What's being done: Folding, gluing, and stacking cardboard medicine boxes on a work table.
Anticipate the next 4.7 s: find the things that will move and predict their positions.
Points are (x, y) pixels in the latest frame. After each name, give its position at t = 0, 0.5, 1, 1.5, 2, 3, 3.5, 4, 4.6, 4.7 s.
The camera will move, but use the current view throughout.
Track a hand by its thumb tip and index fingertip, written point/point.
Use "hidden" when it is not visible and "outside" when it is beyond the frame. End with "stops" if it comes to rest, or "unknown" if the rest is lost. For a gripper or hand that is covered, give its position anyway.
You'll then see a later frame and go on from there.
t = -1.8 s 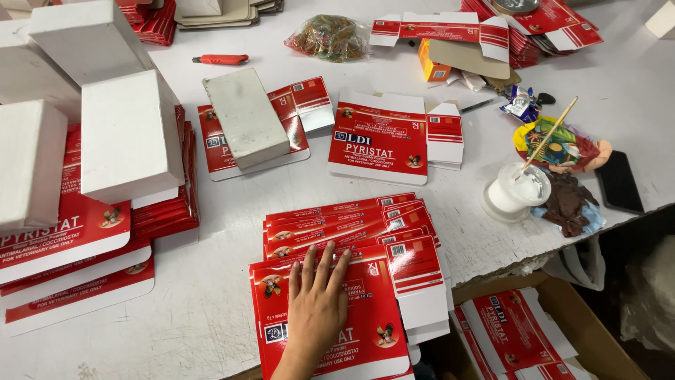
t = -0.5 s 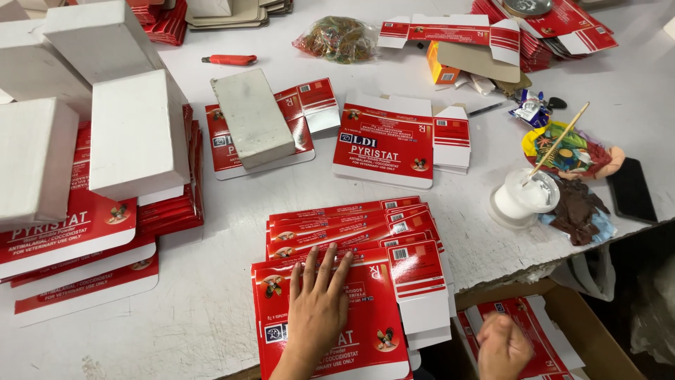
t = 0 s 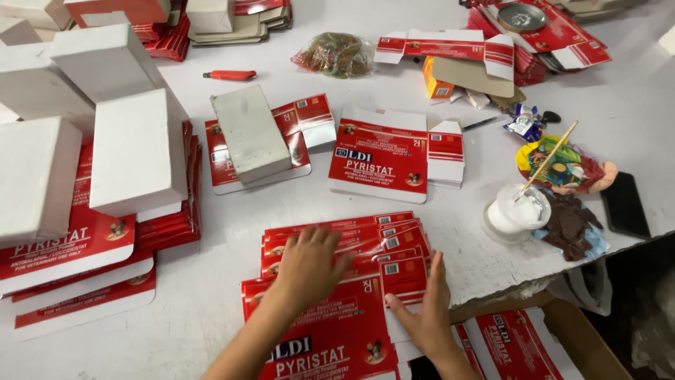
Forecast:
stack of flat red Pyristat cartons: (343, 296) (367, 296) (345, 284) (294, 191) (307, 216) (307, 186) (305, 181) (287, 215) (288, 226) (298, 219)
left hand: (351, 257)/(336, 239) (354, 315)/(343, 269) (304, 317)/(317, 280) (294, 275)/(287, 229) (305, 273)/(288, 231) (285, 249)/(273, 174) (298, 220)/(269, 175) (265, 257)/(269, 169) (238, 267)/(214, 214) (202, 259)/(190, 204)
right hand: (387, 297)/(443, 254) (395, 310)/(439, 254) (396, 269)/(418, 222) (400, 197)/(399, 163) (407, 190)/(411, 155) (371, 162)/(371, 143) (438, 145)/(443, 123) (329, 258)/(308, 153) (353, 249)/(328, 169) (379, 244)/(356, 157)

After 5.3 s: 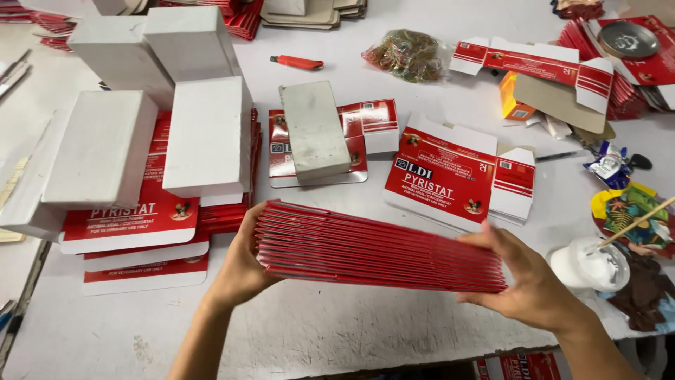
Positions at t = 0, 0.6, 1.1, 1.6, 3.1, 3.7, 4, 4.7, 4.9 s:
stack of flat red Pyristat cartons: (374, 250) (378, 235) (373, 232) (335, 266) (340, 291) (334, 299) stops
multicolored yellow, red and green rag: (635, 216) (635, 216) (635, 216) (635, 216) (485, 200) (362, 241) (361, 235) (377, 256) (367, 256)
left hand: (302, 274)/(275, 198) (314, 273)/(257, 195) (303, 256)/(270, 196) (284, 180)/(300, 170) (324, 200)/(327, 198) (305, 194)/(311, 217) (308, 195)/(315, 214) (308, 199)/(317, 215) (309, 198)/(317, 219)
right hand: (463, 304)/(489, 221) (460, 280)/(525, 199) (448, 282)/(508, 207) (411, 357)/(468, 310) (532, 230)/(510, 214) (361, 241)/(365, 225) (359, 235)/(366, 215) (378, 249)/(377, 246) (362, 259)/(364, 252)

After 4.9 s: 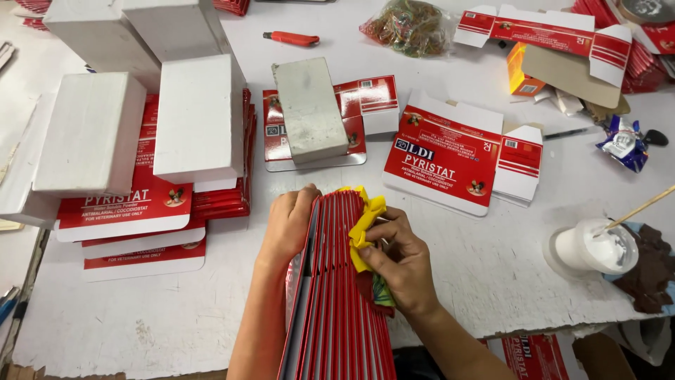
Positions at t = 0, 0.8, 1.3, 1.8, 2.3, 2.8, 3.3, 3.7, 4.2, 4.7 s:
multicolored yellow, red and green rag: (369, 243) (375, 236) (372, 251) (375, 253) (375, 249) (380, 242) (370, 244) (365, 218) (367, 220) (364, 204)
right hand: (363, 246)/(365, 239) (366, 234)/(372, 232) (363, 246)/(368, 242) (365, 244)/(371, 240) (365, 248)/(374, 242) (370, 246)/(376, 245) (368, 259)/(368, 257) (361, 226)/(382, 182) (375, 215)/(379, 171) (361, 219)/(389, 160)

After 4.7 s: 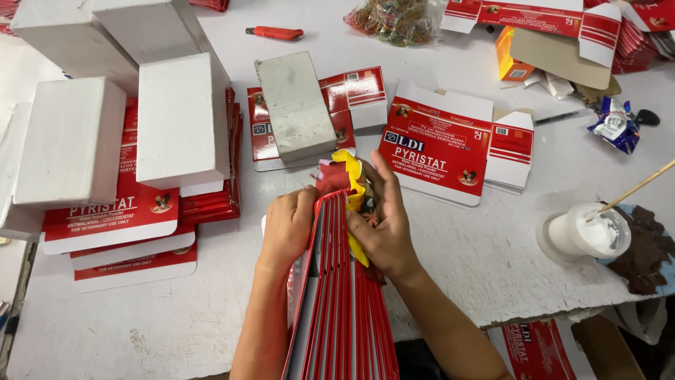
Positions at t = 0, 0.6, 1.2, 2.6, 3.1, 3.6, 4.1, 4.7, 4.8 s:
stack of flat red Pyristat cartons: (340, 292) (336, 290) (338, 293) (340, 298) (338, 298) (341, 295) (340, 303) (340, 323) (342, 305)
multicolored yellow, red and green rag: (353, 201) (371, 240) (362, 216) (358, 235) (359, 227) (365, 216) (356, 221) (350, 239) (350, 218)
left hand: (306, 188)/(315, 206) (303, 191)/(316, 201) (309, 187)/(319, 207) (315, 193)/(325, 203) (317, 191)/(324, 204) (316, 193)/(322, 204) (323, 202)/(325, 198) (312, 189)/(315, 207) (315, 193)/(320, 204)
right hand: (350, 216)/(376, 155) (376, 245)/(368, 220) (354, 248)/(355, 235) (353, 280)/(342, 261) (363, 236)/(348, 229) (370, 237)/(357, 227) (366, 262)/(348, 251) (356, 288)/(345, 277) (355, 269)/(345, 254)

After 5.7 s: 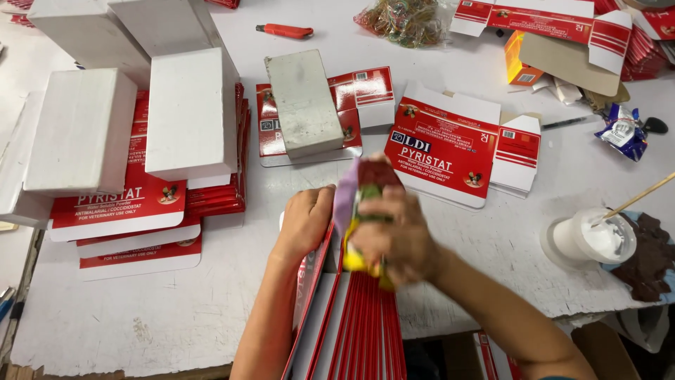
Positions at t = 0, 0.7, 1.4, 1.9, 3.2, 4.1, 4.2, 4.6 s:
stack of flat red Pyristat cartons: (346, 301) (337, 283) (341, 295) (303, 277) (326, 195) (340, 232) (338, 232) (359, 210)
multicolored yellow, red and green rag: (365, 218) (418, 185) (355, 224) (377, 253) outside stops
left hand: (328, 187)/(329, 204) (325, 206)/(325, 180) (338, 215)/(333, 179) (313, 189)/(319, 178) (197, 121)/(229, 130) (244, 301)/(228, 197) (276, 348)/(232, 191) (284, 258)/(281, 185)
right hand: (367, 249)/(358, 244) (459, 165)/(449, 150) (362, 253)/(345, 241) (402, 237)/(388, 230) outside (443, 232)/(410, 140) (445, 234)/(415, 142) (436, 243)/(414, 149)

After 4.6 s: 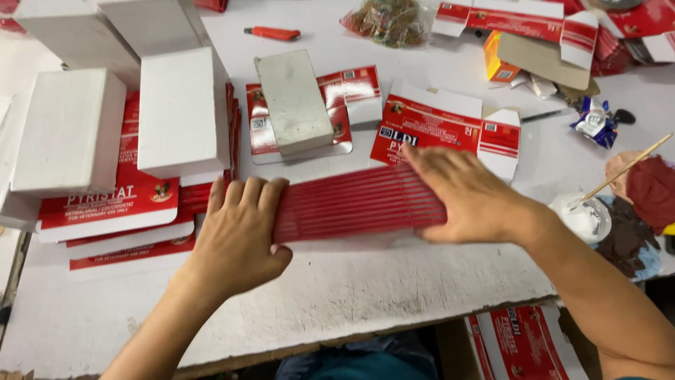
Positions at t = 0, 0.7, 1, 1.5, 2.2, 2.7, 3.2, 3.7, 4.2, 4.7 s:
stack of flat red Pyristat cartons: (353, 204) (347, 207) (360, 192) (341, 181) (358, 220) (356, 214) (345, 250) (343, 274) (344, 267) (350, 261)
left hand: (281, 250)/(277, 179) (300, 217)/(280, 182) (298, 204)/(270, 181) (271, 202)/(258, 198) (297, 271)/(276, 183) (281, 257)/(224, 181) (299, 214)/(293, 193) (303, 255)/(292, 215) (298, 250)/(294, 214) (349, 270)/(358, 248)
right hand: (427, 236)/(406, 145) (406, 192)/(401, 111) (414, 220)/(420, 158) (426, 229)/(453, 215) (437, 266)/(436, 176) (445, 243)/(475, 161) (411, 206)/(410, 179) (407, 248)/(402, 212) (404, 237)/(415, 198) (496, 126)/(556, 104)

